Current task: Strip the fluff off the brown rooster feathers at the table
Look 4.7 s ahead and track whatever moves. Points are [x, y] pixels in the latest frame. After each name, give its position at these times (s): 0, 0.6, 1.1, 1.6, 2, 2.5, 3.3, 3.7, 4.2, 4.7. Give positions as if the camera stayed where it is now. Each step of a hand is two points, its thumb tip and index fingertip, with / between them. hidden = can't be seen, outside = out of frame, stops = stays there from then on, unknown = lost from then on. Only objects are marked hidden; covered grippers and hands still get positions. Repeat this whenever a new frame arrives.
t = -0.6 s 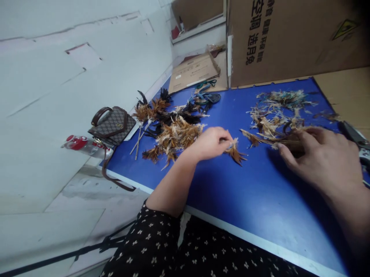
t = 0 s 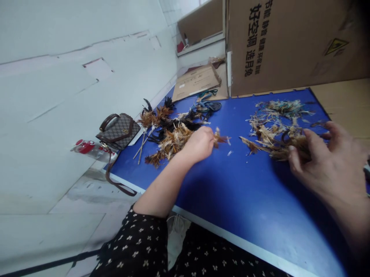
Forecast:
small tuft of brown rooster feathers: [219, 139] [209, 138] [200, 137] [200, 137] [200, 137] [200, 137] hidden hidden hidden hidden
small bunch of brown rooster feathers: hidden hidden [253, 159] [259, 158] [266, 180] [266, 175] [261, 161] [260, 161] stops
left hand: [213, 140]/[213, 146] [213, 124]/[216, 126] [257, 152]/[254, 153] [262, 152]/[258, 153] [269, 172]/[267, 174] [270, 169]/[269, 171] [262, 156]/[260, 159] stops
right hand: [287, 149]/[301, 130] [249, 162]/[249, 153] [274, 155]/[269, 151] [275, 155]/[271, 156] [272, 161]/[264, 159] [268, 162]/[263, 160] [266, 160]/[264, 160] [260, 164]/[260, 165] [261, 160]/[261, 162] [260, 158]/[263, 161]

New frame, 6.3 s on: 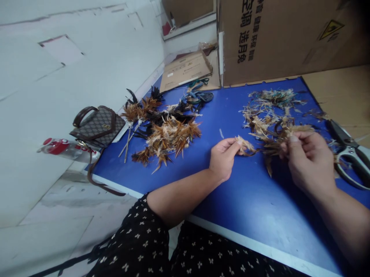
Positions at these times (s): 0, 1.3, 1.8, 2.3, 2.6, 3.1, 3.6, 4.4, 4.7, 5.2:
small bunch of brown rooster feathers: [245, 147] [255, 161] [244, 153] [247, 155] [257, 160] [251, 156] [255, 152] [258, 156] [249, 152] [245, 151]
left hand: [245, 139]/[242, 143] [262, 156]/[260, 157] [249, 143]/[247, 147] [253, 146]/[253, 149] [263, 156]/[262, 156] [253, 148]/[252, 149] [256, 149]/[256, 152] [259, 151]/[260, 153] [249, 143]/[248, 143] [248, 143]/[247, 143]
right hand: [280, 135]/[286, 140] [261, 154]/[254, 147] [275, 162]/[263, 157] [263, 154]/[268, 161] [259, 159]/[266, 167] [270, 145]/[268, 148] [261, 153]/[252, 142] [261, 158]/[246, 146] [257, 161]/[252, 143] [256, 156]/[256, 156]

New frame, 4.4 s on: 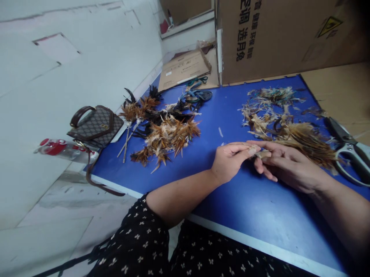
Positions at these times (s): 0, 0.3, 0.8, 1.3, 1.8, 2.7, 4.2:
small bunch of brown rooster feathers: [258, 154] [248, 150] [245, 149] [243, 147] [240, 146] [249, 148] [240, 149]
left hand: [258, 149]/[259, 151] [248, 141]/[247, 141] [247, 141]/[247, 141] [245, 137]/[243, 140] [243, 138]/[242, 145] [253, 144]/[252, 151] [243, 133]/[242, 136]
right hand: [261, 156]/[246, 144] [256, 159]/[252, 141] [256, 154]/[255, 154] [262, 147]/[260, 150] [274, 108]/[280, 116] [307, 104]/[308, 108] [246, 120]/[253, 128]

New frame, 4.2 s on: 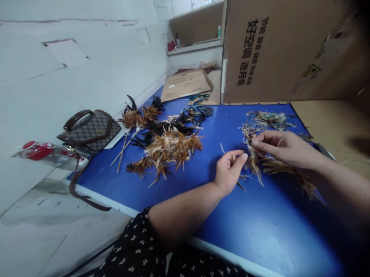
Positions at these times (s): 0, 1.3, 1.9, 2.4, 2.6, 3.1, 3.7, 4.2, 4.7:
small bunch of brown rooster feathers: [243, 168] [238, 164] [240, 163] [239, 163] [239, 166] [248, 168] [248, 168] [248, 172] [253, 179]
wispy pale brown feather: [254, 158] [275, 149] [258, 139] [268, 117] [257, 119] stops
left hand: [247, 154]/[244, 155] [239, 149]/[234, 155] [242, 152]/[239, 155] [238, 150]/[238, 149] [238, 152]/[242, 153] [250, 160]/[252, 164] [250, 159]/[253, 162] [251, 161]/[253, 164] [264, 171]/[258, 180]
right hand: [252, 143]/[255, 149] [283, 137]/[283, 140] [256, 138]/[254, 136] [266, 117]/[270, 112] [275, 130]/[272, 127] [263, 157]/[259, 159] [257, 167]/[258, 170] [257, 168]/[255, 169] [262, 173]/[253, 165]

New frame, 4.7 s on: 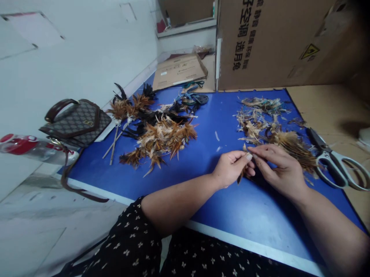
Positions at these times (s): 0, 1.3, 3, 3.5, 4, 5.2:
small bunch of brown rooster feathers: [246, 163] [242, 155] [245, 158] [246, 160] [251, 169] [242, 159]
left hand: [257, 154]/[252, 165] [248, 145]/[249, 147] [253, 153]/[253, 153] [254, 154]/[255, 158] [258, 158]/[258, 164] [248, 148]/[245, 153]
right hand: [255, 157]/[247, 150] [263, 153]/[262, 158] [249, 160]/[253, 165] [263, 149]/[260, 156] [261, 153]/[260, 159] [262, 137]/[264, 139]

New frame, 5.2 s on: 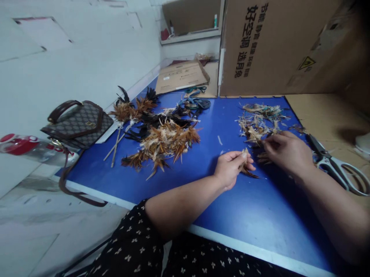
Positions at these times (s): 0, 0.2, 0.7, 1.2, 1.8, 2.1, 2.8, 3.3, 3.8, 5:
small bunch of brown rooster feathers: [246, 163] [246, 162] [246, 161] [248, 162] [252, 177] [250, 171] [257, 182] [244, 164] [247, 164] [248, 165]
left hand: [251, 152]/[247, 157] [251, 153]/[251, 157] [252, 154]/[252, 157] [253, 153]/[251, 157] [263, 167]/[256, 172] [259, 161]/[254, 166] [271, 173]/[263, 180] [249, 151]/[247, 157] [252, 154]/[249, 159] [253, 154]/[253, 155]
right hand: [263, 142]/[265, 144] [265, 149]/[267, 152] [261, 160]/[259, 163] [273, 152]/[272, 157] [259, 165]/[260, 170] [261, 162]/[255, 155] [261, 166]/[262, 172] [280, 156]/[279, 155] [272, 157]/[272, 158] [271, 163]/[266, 151]

